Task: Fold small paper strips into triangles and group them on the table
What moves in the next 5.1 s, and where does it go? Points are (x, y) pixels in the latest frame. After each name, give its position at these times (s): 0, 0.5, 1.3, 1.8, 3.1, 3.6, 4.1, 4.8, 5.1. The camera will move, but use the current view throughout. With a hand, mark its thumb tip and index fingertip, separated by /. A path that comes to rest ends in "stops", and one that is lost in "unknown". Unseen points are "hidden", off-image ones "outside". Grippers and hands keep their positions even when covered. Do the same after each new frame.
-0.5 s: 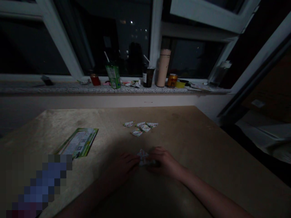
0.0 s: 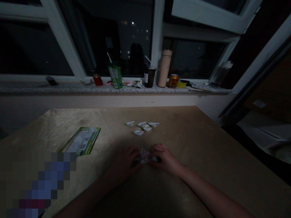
left hand: (141, 164)/(142, 158) (142, 163)/(142, 158) (142, 160)/(142, 155) (140, 156)/(141, 156) (145, 182)/(148, 157) (144, 183)/(149, 158) (145, 188)/(149, 158) stops
right hand: (149, 164)/(149, 160) (148, 164)/(149, 160) (147, 157)/(149, 156) (147, 154)/(149, 153) (145, 152)/(149, 154) (150, 154)/(149, 144) (151, 153)/(148, 143) (151, 155)/(147, 143) (150, 157)/(147, 143)

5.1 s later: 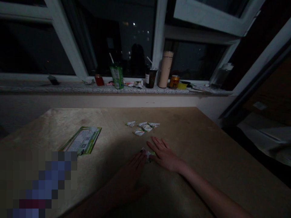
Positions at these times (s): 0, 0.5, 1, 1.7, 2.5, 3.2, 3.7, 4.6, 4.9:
small printed paper triangle: (147, 156) (145, 155) (141, 154) (143, 154) (143, 154) (145, 155) (145, 155) (145, 158) (145, 157)
left hand: (147, 189)/(149, 157) (150, 190)/(147, 164) (151, 191)/(146, 164) (148, 187)/(145, 164) (147, 185)/(144, 161) (147, 182)/(144, 162) (138, 156)/(142, 148) (138, 159)/(142, 150) (137, 159)/(142, 154)
right hand: (150, 157)/(148, 143) (150, 157)/(147, 143) (148, 165)/(141, 156) (147, 174)/(142, 159) (148, 173)/(142, 159) (152, 168)/(147, 162) (154, 165)/(148, 162) (154, 161)/(151, 157) (154, 159)/(153, 160)

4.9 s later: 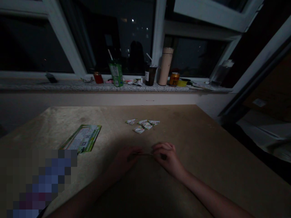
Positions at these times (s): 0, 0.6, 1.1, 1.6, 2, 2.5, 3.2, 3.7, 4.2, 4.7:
left hand: (137, 156)/(142, 151) (139, 165)/(149, 160) (145, 177)/(154, 162) (146, 181)/(154, 162) (150, 186)/(154, 163) (153, 191)/(157, 162) stops

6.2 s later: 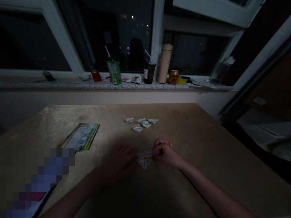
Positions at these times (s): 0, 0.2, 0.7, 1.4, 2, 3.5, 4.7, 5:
small printed paper triangle: (144, 159) (144, 159) (142, 159) (139, 156) (139, 159) (143, 157) (139, 157) (139, 157)
left hand: (135, 166)/(142, 159) (129, 159)/(136, 156) (132, 159)/(136, 161) (128, 160)/(137, 157) (135, 161)/(136, 161) (137, 158)/(136, 157) (145, 190)/(141, 166) (144, 190)/(140, 167)
right hand: (153, 158)/(152, 156) (152, 157)/(152, 156) (141, 171)/(144, 163) (143, 164)/(141, 161) (141, 169)/(142, 164) (142, 170)/(140, 167) stops

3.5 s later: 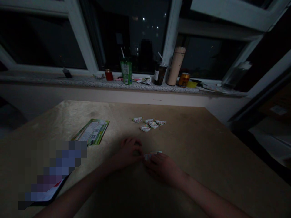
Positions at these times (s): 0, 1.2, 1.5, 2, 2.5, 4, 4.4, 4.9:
left hand: (144, 157)/(142, 155) (150, 189)/(147, 166) (149, 189)/(146, 167) (148, 186)/(142, 161) (147, 187)/(142, 162) (140, 157)/(143, 153) (140, 157)/(143, 153) (141, 157)/(147, 155)
right hand: (148, 169)/(146, 166) (147, 168)/(146, 166) (147, 168)/(145, 165) (147, 167)/(146, 165) (147, 167)/(144, 164) (163, 157)/(152, 151) (161, 158)/(153, 157) (159, 158)/(152, 158)

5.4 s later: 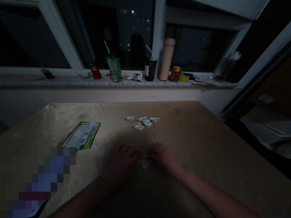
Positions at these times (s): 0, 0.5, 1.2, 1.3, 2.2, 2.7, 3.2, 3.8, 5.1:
left hand: (135, 159)/(143, 157) (132, 165)/(143, 158) (143, 185)/(143, 168) (144, 185)/(145, 166) (139, 172)/(144, 162) (136, 173)/(145, 161) (148, 184)/(147, 163) (150, 187)/(146, 162) (148, 186)/(146, 161)
right hand: (151, 158)/(150, 159) (153, 164)/(148, 160) (153, 163)/(147, 159) (153, 163)/(146, 158) (151, 165)/(148, 162) (150, 167)/(145, 163) (150, 171)/(144, 162) (150, 170)/(144, 164) (149, 167)/(145, 159)

